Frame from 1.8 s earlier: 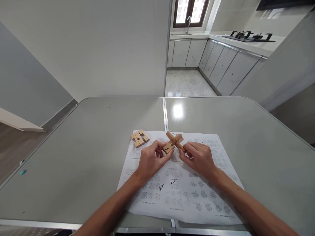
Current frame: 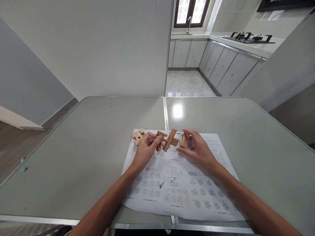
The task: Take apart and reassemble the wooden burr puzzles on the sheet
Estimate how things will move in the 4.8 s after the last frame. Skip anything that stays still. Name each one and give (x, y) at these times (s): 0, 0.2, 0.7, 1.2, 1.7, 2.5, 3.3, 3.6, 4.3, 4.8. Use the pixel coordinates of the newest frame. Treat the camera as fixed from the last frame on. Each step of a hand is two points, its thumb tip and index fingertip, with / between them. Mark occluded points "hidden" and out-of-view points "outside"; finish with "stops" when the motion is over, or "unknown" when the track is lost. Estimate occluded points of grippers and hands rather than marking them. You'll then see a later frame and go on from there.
flat brown wooden piece with side notch: (167, 139) (167, 139) (171, 143) (172, 143) (161, 133) (171, 140) hidden hidden hidden hidden
flat brown wooden piece with side notch: (184, 141) (180, 148) (183, 146) (183, 146) (183, 146) (183, 146) (186, 139) (182, 140) (156, 163) (150, 165)
flat brown wooden piece with closed oval slot: (170, 140) (170, 140) (178, 146) (181, 146) (190, 141) (191, 143) (190, 142) (185, 142) (164, 160) (148, 174)
left hand: (163, 136)/(158, 142) (162, 136)/(156, 143) (170, 142)/(162, 148) (168, 141)/(161, 147) (156, 134)/(151, 141) (175, 133)/(169, 138) (189, 144)/(181, 132) (184, 146)/(180, 139) (149, 172)/(157, 159) (142, 177)/(152, 163)
right hand: (178, 148)/(182, 131) (175, 153)/(175, 138) (174, 159)/(179, 130) (177, 156)/(180, 134) (183, 151)/(185, 130) (185, 153)/(187, 136) (181, 150)/(184, 136) (179, 156)/(179, 138) (178, 157)/(173, 144) (179, 157)/(173, 145)

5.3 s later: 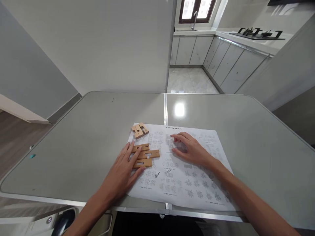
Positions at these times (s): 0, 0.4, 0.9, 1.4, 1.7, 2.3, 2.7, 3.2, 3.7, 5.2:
flat brown wooden piece with side notch: (141, 148) (136, 149) (134, 148) (135, 144) (135, 140) (131, 139) stops
flat brown wooden piece with side notch: (149, 155) (151, 154) (134, 156) (135, 149) (133, 144) (126, 145) stops
flat brown wooden piece with closed oval slot: (143, 163) (130, 164) (128, 164) (135, 154) (132, 148) (121, 151) stops
left hand: (142, 167)/(142, 146) (162, 168)/(163, 151) (135, 163)/(134, 147) (142, 154)/(130, 140) (137, 147)/(129, 135) (116, 120)/(117, 120) (120, 122)/(122, 125) (122, 123)/(123, 126) (122, 124)/(123, 126) (150, 133)/(143, 123)

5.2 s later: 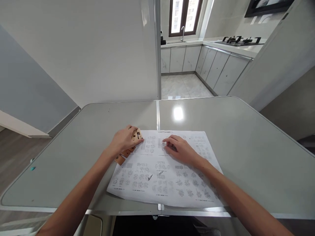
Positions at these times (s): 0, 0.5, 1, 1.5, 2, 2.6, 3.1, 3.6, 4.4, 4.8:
pale notched wooden block: hidden (160, 143) (154, 146) (151, 141) (156, 139) (159, 137) (162, 139) (163, 138) (158, 139) (162, 139)
pale notched wooden block: (135, 136) (162, 143) (160, 145) stops
pale notched wooden block: (139, 134) (166, 142) (167, 145) (173, 136) (176, 132) (167, 136) (164, 141) (164, 141) (168, 136) (162, 141)
left hand: (143, 139)/(138, 131) (169, 149)/(165, 139) (162, 152)/(160, 140) (148, 128)/(157, 141) (160, 140)/(163, 138) (161, 139)/(166, 138) (164, 144)/(165, 135) (164, 145)/(166, 136) (160, 141)/(160, 131) (163, 145)/(163, 133)
right hand: (167, 147)/(162, 144) (169, 142)/(166, 136) (167, 153)/(165, 140) (170, 139)/(171, 131) (177, 129)/(174, 134) (171, 136)/(166, 134) (166, 142)/(167, 140) (165, 143)/(168, 141) (171, 136)/(172, 137) (166, 143)/(166, 140)

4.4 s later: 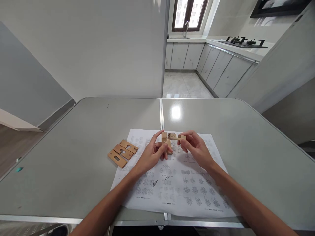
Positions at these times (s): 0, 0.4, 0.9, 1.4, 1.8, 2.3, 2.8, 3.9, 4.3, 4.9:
pale notched wooden block: (164, 140) (168, 140) (170, 143) (163, 137) (160, 138) (163, 138) (167, 143) (167, 143) (165, 142) (168, 145)
pale notched wooden block: (169, 148) (169, 148) (169, 148) (169, 148) (170, 149) (176, 141) (173, 143) (173, 143) (172, 140) (173, 142)
pale notched wooden block: (177, 138) (169, 143) (170, 143) (163, 137) (159, 136) (163, 136) (165, 141) (164, 141) (163, 139) (165, 142)
left hand: (169, 143)/(166, 131) (172, 148)/(170, 134) (174, 151)/(172, 138) (168, 142)/(164, 134) (169, 144)/(161, 132) (171, 147)/(163, 133) (175, 150)/(168, 137) (175, 153)/(167, 137) (174, 152)/(165, 133) (176, 155)/(167, 136)
right hand: (181, 139)/(181, 139) (175, 145)/(174, 142) (175, 146)/(174, 143) (175, 143)/(174, 137) (169, 156)/(168, 141) (172, 149)/(175, 134) (173, 150)/(171, 139) (172, 151)/(171, 139) (178, 142)/(170, 133) (176, 141)/(170, 137)

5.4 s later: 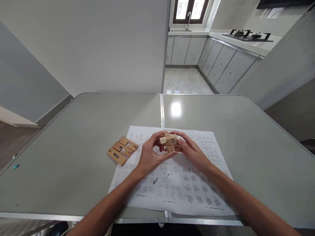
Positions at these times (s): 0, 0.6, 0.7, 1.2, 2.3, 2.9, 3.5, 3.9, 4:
flat brown wooden piece with side notch: (128, 144) (128, 144) (128, 144) (129, 148) (130, 145) (174, 143) (170, 147) (174, 141) (176, 138)
flat brown wooden piece with side notch: (123, 149) (123, 149) (123, 149) (128, 152) (128, 150) (170, 147) (163, 148) stops
flat brown wooden piece with closed oval slot: (117, 156) (117, 156) (117, 156) hidden (125, 157) (168, 151) (155, 150) stops
pale notched wooden block: (169, 142) (171, 144) (170, 143) (201, 130) (218, 138) stops
pale notched wooden block: (172, 141) (172, 145) (172, 144) (201, 130) (218, 138) stops
pale notched wooden block: (166, 140) (168, 144) (167, 143) (201, 130) (219, 138) stops
left hand: (179, 154)/(169, 133) (178, 155)/(171, 134) (178, 155)/(171, 133) (143, 149)/(132, 134) (135, 151)/(122, 137) (173, 153)/(169, 133) (164, 163)/(161, 135) (163, 160)/(161, 134) (164, 159)/(160, 133)
right hand: (177, 140)/(170, 134) (177, 138)/(174, 147) (177, 139)/(176, 149) (203, 134)/(208, 139) (213, 141)/(210, 142) (180, 137)/(179, 142) (173, 159)/(169, 135) (177, 151)/(175, 131) (178, 149)/(177, 128)

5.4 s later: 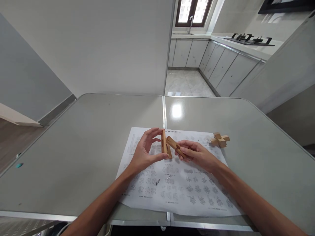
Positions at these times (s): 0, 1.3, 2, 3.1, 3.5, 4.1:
flat brown wooden piece with side notch: (176, 146) (173, 154) (174, 155) (160, 138) (156, 135) (166, 136)
flat brown wooden piece with closed oval slot: (164, 142) (171, 153) (171, 155) (160, 138) (156, 134) (168, 141)
left hand: (168, 156)/(159, 130) (174, 174)/(172, 139) (170, 159)/(172, 140) (154, 135)/(155, 138) (150, 132)/(152, 134) (164, 144)/(155, 147)
right hand: (179, 148)/(172, 147) (177, 156)/(169, 155) (177, 156)/(170, 155) (175, 151)/(172, 146) (171, 162)/(166, 152) (174, 152)/(176, 139)

